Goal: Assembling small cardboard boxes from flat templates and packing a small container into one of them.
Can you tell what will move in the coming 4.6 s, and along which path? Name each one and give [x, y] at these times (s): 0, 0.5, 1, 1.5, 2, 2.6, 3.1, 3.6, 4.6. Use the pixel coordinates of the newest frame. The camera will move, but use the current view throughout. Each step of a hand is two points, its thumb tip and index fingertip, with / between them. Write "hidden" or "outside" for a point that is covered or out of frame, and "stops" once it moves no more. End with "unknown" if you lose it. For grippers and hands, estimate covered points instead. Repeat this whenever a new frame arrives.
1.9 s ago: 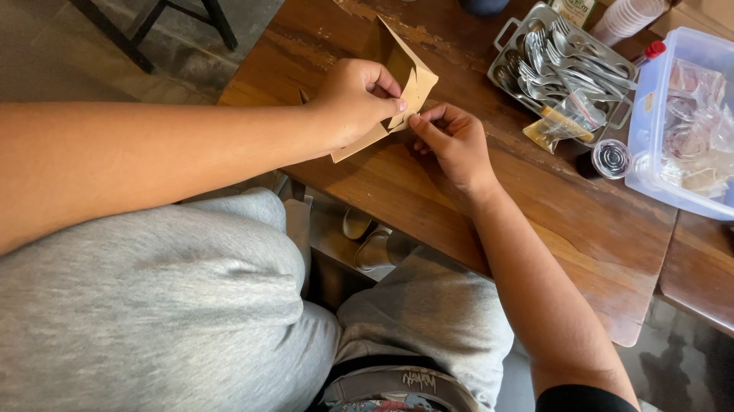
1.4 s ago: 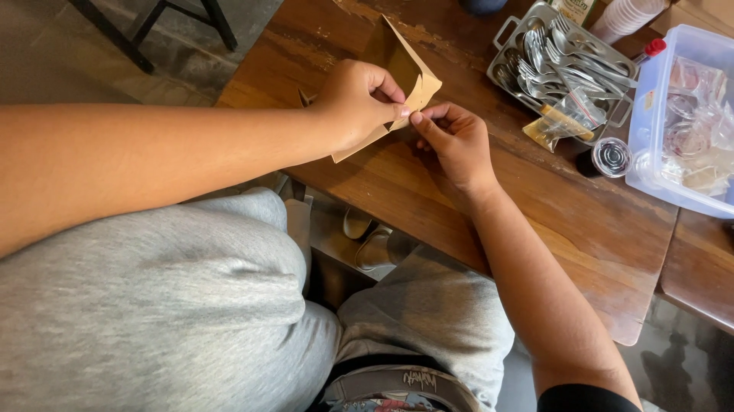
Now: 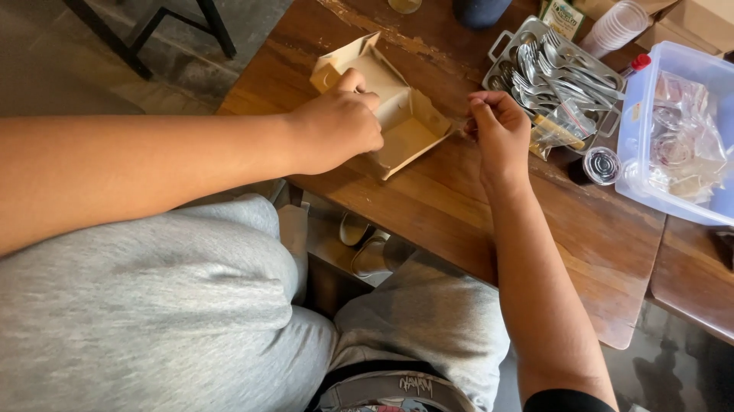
brown cardboard clamshell box: [388, 109] [403, 118] [398, 109] [409, 90] [411, 92] [407, 88] [410, 89] [414, 83] [416, 77]
left hand: [345, 128]/[343, 150] [364, 133]/[355, 146] [331, 121]/[336, 131] [384, 111]/[368, 136] [388, 119]/[382, 131] [386, 126]/[384, 127] [392, 128]/[389, 132] [397, 122]/[395, 125] [396, 113]/[402, 111]
right hand: [475, 103]/[468, 104] [453, 139]/[434, 124] [420, 145]/[421, 136] [421, 129]/[430, 122] [410, 132]/[418, 125] [397, 138]/[404, 138] [402, 139]/[406, 142] [407, 135]/[409, 131] [410, 128]/[412, 124]

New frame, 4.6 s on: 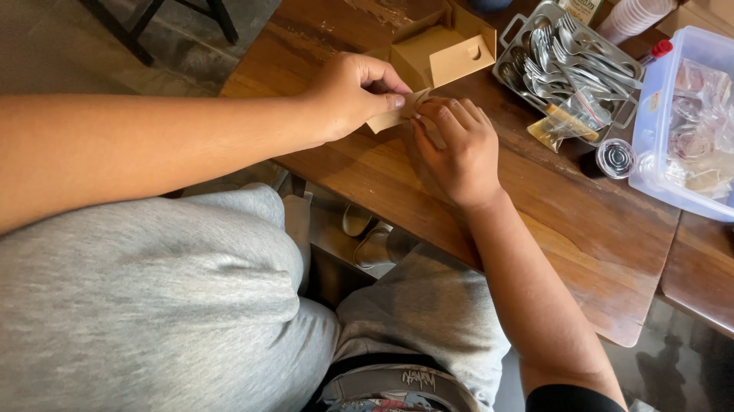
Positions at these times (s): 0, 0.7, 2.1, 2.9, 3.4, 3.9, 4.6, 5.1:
brown cardboard clamshell box: [424, 63] [401, 77] [392, 83] [393, 91] [389, 91] [415, 93] [408, 58] [386, 97]
left hand: [403, 101]/[409, 99] [381, 124]/[364, 128] [695, 266]/[685, 222] [696, 373]/[652, 344] [602, 257]/[570, 266] [406, 146]/[416, 113] [421, 111]/[414, 97] [385, 37]/[382, 25]
right hand: [417, 117]/[420, 112] [406, 129]/[408, 129] [457, 114]/[452, 102] [458, 116]/[452, 106] [465, 115]/[453, 111] [471, 103]/[470, 91] [448, 98]/[452, 89] [478, 101]/[473, 106]

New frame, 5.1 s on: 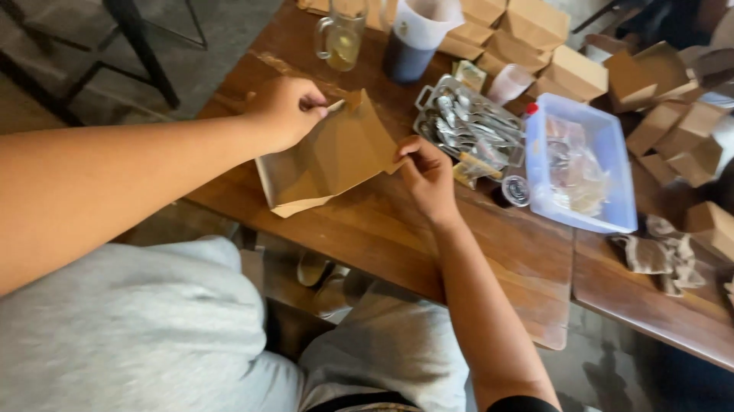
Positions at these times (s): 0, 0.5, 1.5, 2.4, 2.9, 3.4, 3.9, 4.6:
brown cardboard clamshell box: [329, 154] [330, 159] [322, 150] [335, 153] [342, 150] stops
left hand: [324, 108]/[320, 98] [325, 99]/[320, 84] [291, 89]/[292, 98] [405, 135]/[378, 138] [375, 130]/[353, 145] [374, 134]/[374, 137] [378, 145]/[374, 142] [383, 147]/[380, 146]
right hand: [405, 155]/[401, 159] [410, 153]/[400, 157] [395, 149]/[390, 140] [393, 162]/[394, 132] [390, 153]/[410, 127] [400, 144]/[403, 148] [395, 146]/[391, 153] [396, 146]/[394, 153]

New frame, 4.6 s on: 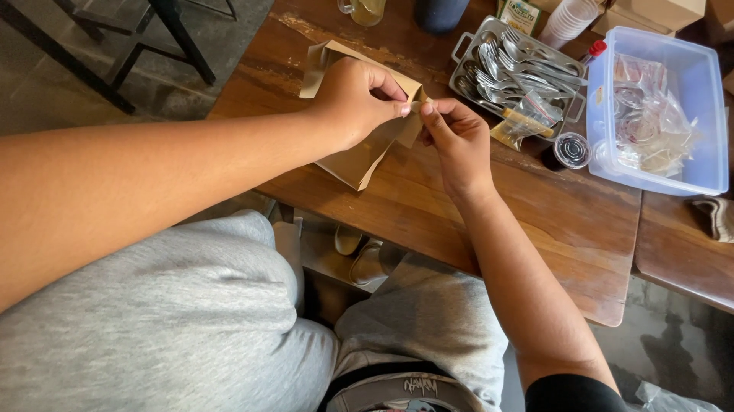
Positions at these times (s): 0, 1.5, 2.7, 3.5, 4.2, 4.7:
brown cardboard clamshell box: [365, 119] [367, 117] [366, 112] [350, 120] [367, 100] [322, 148]
left hand: [410, 108]/[407, 106] [409, 102]/[405, 99] [407, 106]/[407, 110] [369, 181]/[365, 174] [327, 126]/[324, 135] [380, 181]/[356, 155]
right hand: [424, 106]/[422, 114] [412, 116]/[420, 112] [413, 116]/[421, 115] [425, 103]/[425, 97] [411, 135]/[413, 131] [411, 125]/[412, 118]

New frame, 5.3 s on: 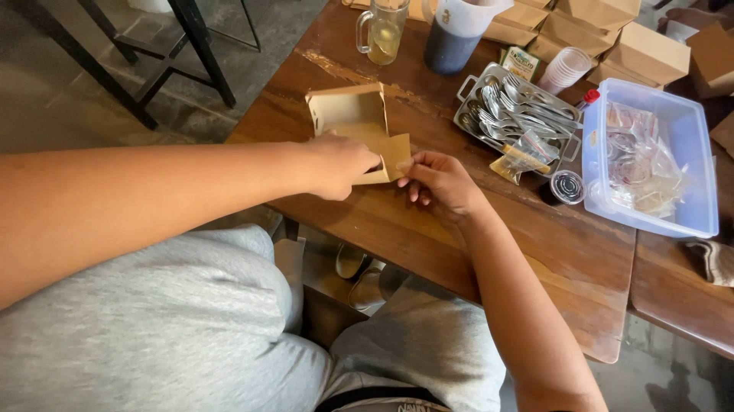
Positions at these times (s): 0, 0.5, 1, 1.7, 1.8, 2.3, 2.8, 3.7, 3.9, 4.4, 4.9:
brown cardboard clamshell box: [359, 133] [396, 109] [399, 113] [392, 118] [391, 119] [391, 119] [378, 121] [392, 123] [399, 126] [412, 133] [412, 130]
left hand: [341, 184]/[358, 183] [373, 144]/[369, 141] [372, 156]/[373, 153] [376, 159]/[379, 158] [376, 158]/[379, 157] [384, 161]/[387, 161] [387, 162]/[390, 164] [379, 168]/[379, 166] [372, 163]/[376, 161] [373, 165]/[377, 156] [384, 158]/[384, 158]
right hand: [404, 171]/[402, 168] [401, 159]/[408, 158] [387, 166]/[399, 165] [379, 173]/[390, 170] [379, 175]/[389, 172] [382, 176]/[390, 176] [392, 166]/[393, 174] [393, 167]/[384, 175] [402, 161]/[400, 162] [389, 171]/[392, 167] [395, 166]/[399, 157]

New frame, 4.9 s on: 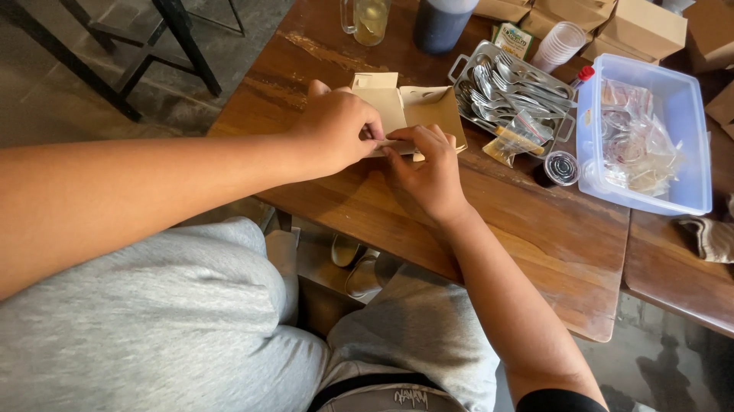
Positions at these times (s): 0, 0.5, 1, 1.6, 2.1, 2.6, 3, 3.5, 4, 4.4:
brown cardboard clamshell box: [403, 114] [403, 115] [401, 119] [392, 138] [384, 129] [368, 148] [385, 150] [402, 127] stops
left hand: [374, 145]/[374, 144] [369, 151]/[367, 151] [346, 129]/[343, 152] [335, 93]/[343, 103] [364, 143]/[366, 105] [329, 111]/[338, 133] [340, 109]/[348, 135] [351, 96]/[339, 51] [370, 178]/[365, 99] [376, 184]/[366, 100]
right hand: [386, 152]/[389, 143] [381, 152]/[382, 150] [406, 135]/[403, 138] [426, 154]/[426, 147] [421, 137]/[423, 144] [403, 141]/[418, 130] [424, 135]/[417, 133] [479, 111]/[472, 108] [543, 168]/[559, 160] [546, 170]/[558, 164]

